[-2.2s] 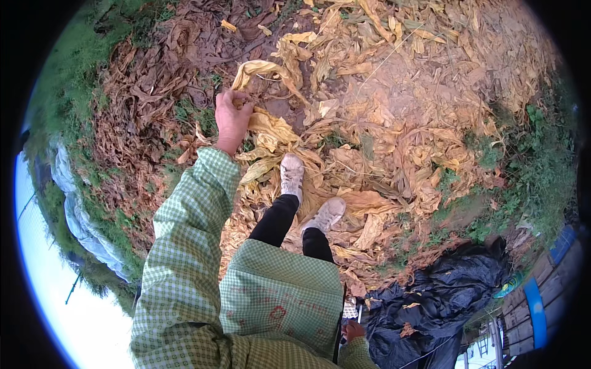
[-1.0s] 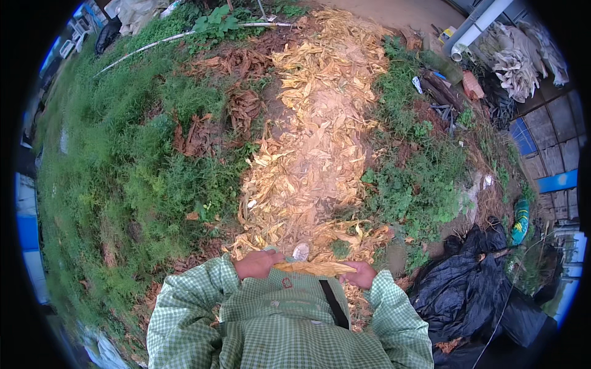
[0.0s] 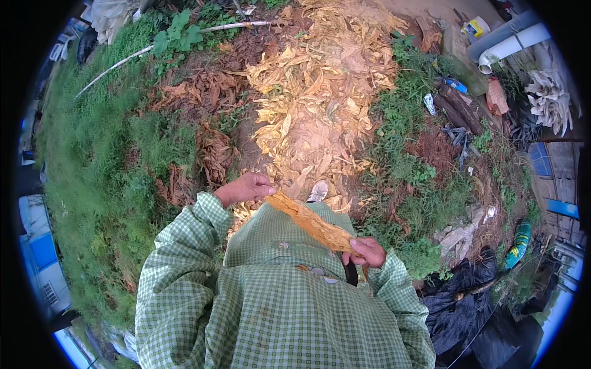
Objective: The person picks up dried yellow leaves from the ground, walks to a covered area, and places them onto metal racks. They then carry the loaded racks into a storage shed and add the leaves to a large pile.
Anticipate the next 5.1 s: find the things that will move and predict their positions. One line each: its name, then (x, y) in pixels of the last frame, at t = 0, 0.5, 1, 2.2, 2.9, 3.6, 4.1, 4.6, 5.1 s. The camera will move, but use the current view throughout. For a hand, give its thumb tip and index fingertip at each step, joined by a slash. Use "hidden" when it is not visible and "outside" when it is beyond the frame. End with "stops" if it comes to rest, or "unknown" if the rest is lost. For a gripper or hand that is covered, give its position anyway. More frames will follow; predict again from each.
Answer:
long dried yellow tobacco leaf: (312, 223) (342, 180) (362, 201) (433, 56) (403, 12) outside outside outside outside
slender dried yellow tobacco leaf: hidden (284, 128) (284, 128) (306, 58) hidden hidden hidden hidden hidden
left hand: (274, 191)/(269, 196) (298, 150)/(297, 150) (290, 140)/(291, 132) (308, 64)/(310, 59) (387, 11)/(391, 16) outside outside outside outside
right hand: (354, 239)/(344, 254) (385, 197)/(375, 207) (376, 213)/(367, 222) (430, 87)/(428, 85) (409, 40)/(414, 33) outside outside outside outside

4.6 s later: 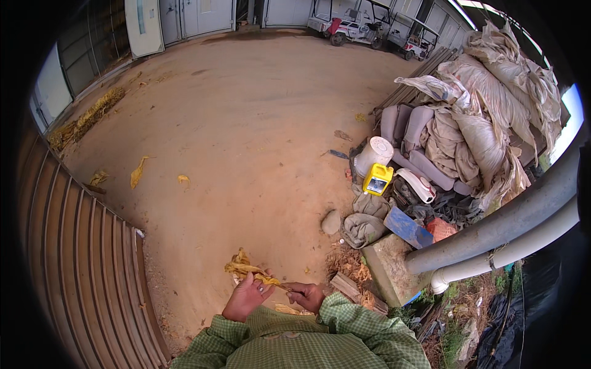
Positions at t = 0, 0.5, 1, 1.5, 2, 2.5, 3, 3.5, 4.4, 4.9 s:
long dried yellow tobacco leaf: (251, 271) (220, 180) (222, 122) (217, 91) (220, 74) (205, 63) (190, 64) (172, 72) (138, 108) (135, 114)
left hand: (250, 273)/(261, 271) (228, 167)/(232, 163) (228, 104)/(231, 103) (216, 75)/(219, 76) (219, 57)/(222, 57) (204, 52)/(205, 52) (193, 52)/(194, 53) (158, 67)/(161, 65) (127, 121)/(128, 123) (146, 145)/(147, 149)
right hand: (289, 295)/(282, 285) (242, 183)/(239, 184) (238, 111)/(236, 112) (219, 80)/(220, 81) (222, 58)/(221, 60) (213, 52)/(212, 54) (194, 53)/(194, 56) (182, 51)/(182, 55) (139, 76)/(142, 75) (140, 90)/(142, 91)

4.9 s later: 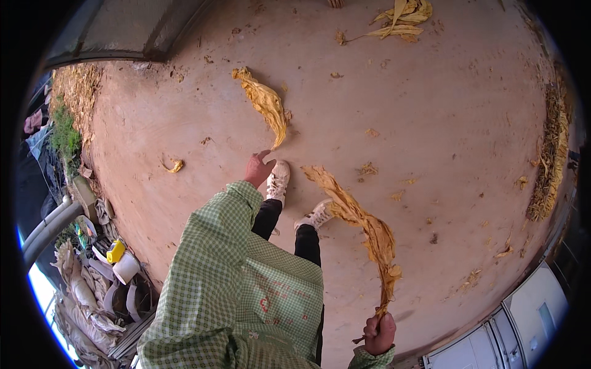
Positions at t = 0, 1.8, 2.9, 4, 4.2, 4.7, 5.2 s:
long dried yellow tobacco leaf: (369, 226) (471, 121) (454, 1) hidden hidden hidden hidden
curled dried yellow tobacco leaf: (264, 101) (428, 103) hidden hidden hidden hidden hidden
left hand: (274, 162)/(268, 153) (516, 156)/(510, 171) (414, 19)/(409, 20) (563, 141)/(557, 139) (568, 152)/(564, 150) (569, 211)/(565, 207) (567, 207)/(564, 203)
right hand: (389, 316)/(377, 312) (490, 200)/(500, 167) (483, 213)/(476, 206) (507, 263)/(501, 257) (503, 266)/(498, 262) (493, 279)/(490, 276) (505, 270)/(502, 266)

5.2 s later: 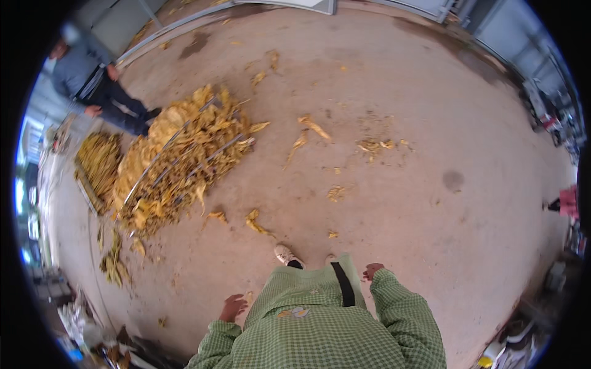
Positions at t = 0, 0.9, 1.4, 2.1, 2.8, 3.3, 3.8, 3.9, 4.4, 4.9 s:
left hand: (244, 300)/(244, 296) (257, 217)/(259, 213) (248, 237)/(248, 234) (255, 236)/(255, 232) (243, 243)/(242, 239) (192, 269)/(194, 266) (177, 250)/(180, 247) (171, 247)/(173, 244) (138, 201)/(140, 200) (145, 181)/(145, 178)
right hand: (368, 268)/(366, 267) (380, 265)/(382, 257) (370, 280)/(370, 268) (375, 272)/(375, 260) (369, 258)/(369, 249) (316, 250)/(318, 243) (297, 223)/(297, 217) (287, 214)/(288, 212) (267, 236)/(272, 231) (214, 272)/(220, 272)

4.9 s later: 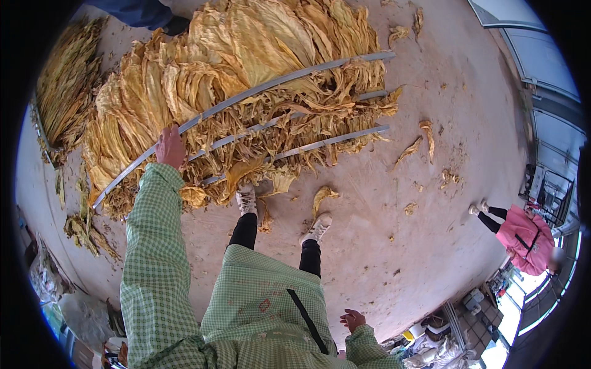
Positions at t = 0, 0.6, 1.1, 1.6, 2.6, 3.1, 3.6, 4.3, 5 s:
metal rack of dried leaves: (226, 92) (226, 92) (274, 116) (363, 232) (494, 306) (477, 325) (417, 284) (375, 246) (387, 239)
metal rack of dried leaves: (251, 131) (251, 131) (251, 131) (251, 131) (251, 131) (251, 131) (251, 131) (265, 117) (257, 75)
left hand: (178, 137)/(176, 128) (179, 136)/(179, 126) (172, 222)/(159, 214) outside (481, 339)/(492, 324) (458, 357)/(460, 352) (341, 254)/(338, 250) (249, 140)/(245, 129) (165, 115)/(162, 123)
right hand: (346, 317)/(345, 311) (324, 304)/(321, 298) (242, 217)/(230, 209) (289, 265)/(265, 256) (491, 351)/(492, 347) (477, 355)/(482, 344) (406, 325)/(402, 325) (344, 328)/(344, 321) (341, 313)/(344, 312)

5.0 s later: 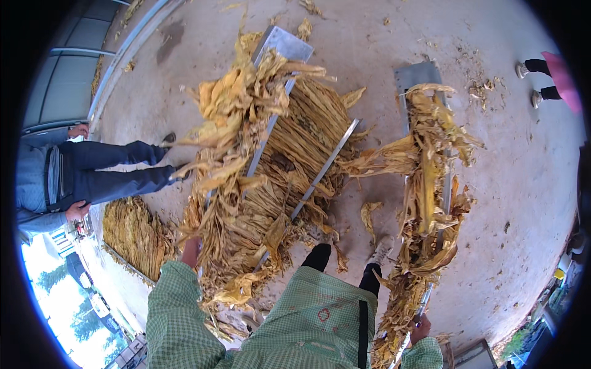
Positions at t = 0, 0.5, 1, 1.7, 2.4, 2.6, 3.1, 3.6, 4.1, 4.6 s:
metal rack of dried leaves: (425, 221) (417, 242) (448, 268) (458, 284) (480, 302) (489, 306) (512, 298) (529, 269) (505, 218) (481, 231)
metal rack of dried leaves: (231, 175) (271, 184) (386, 209) hidden hidden hidden hidden outside hidden outside
left hand: (197, 237)/(199, 242) (201, 275)/(196, 277) (238, 277)/(235, 258) unknown
right hand: (411, 322)/(414, 320) (410, 327)/(413, 324) (413, 337)/(414, 331) (404, 345)/(405, 337) (426, 350)/(426, 348) (438, 352)/(438, 348) (466, 344)/(465, 340) (487, 332)/(487, 326) (491, 310)/(492, 306) (489, 316)/(489, 308)

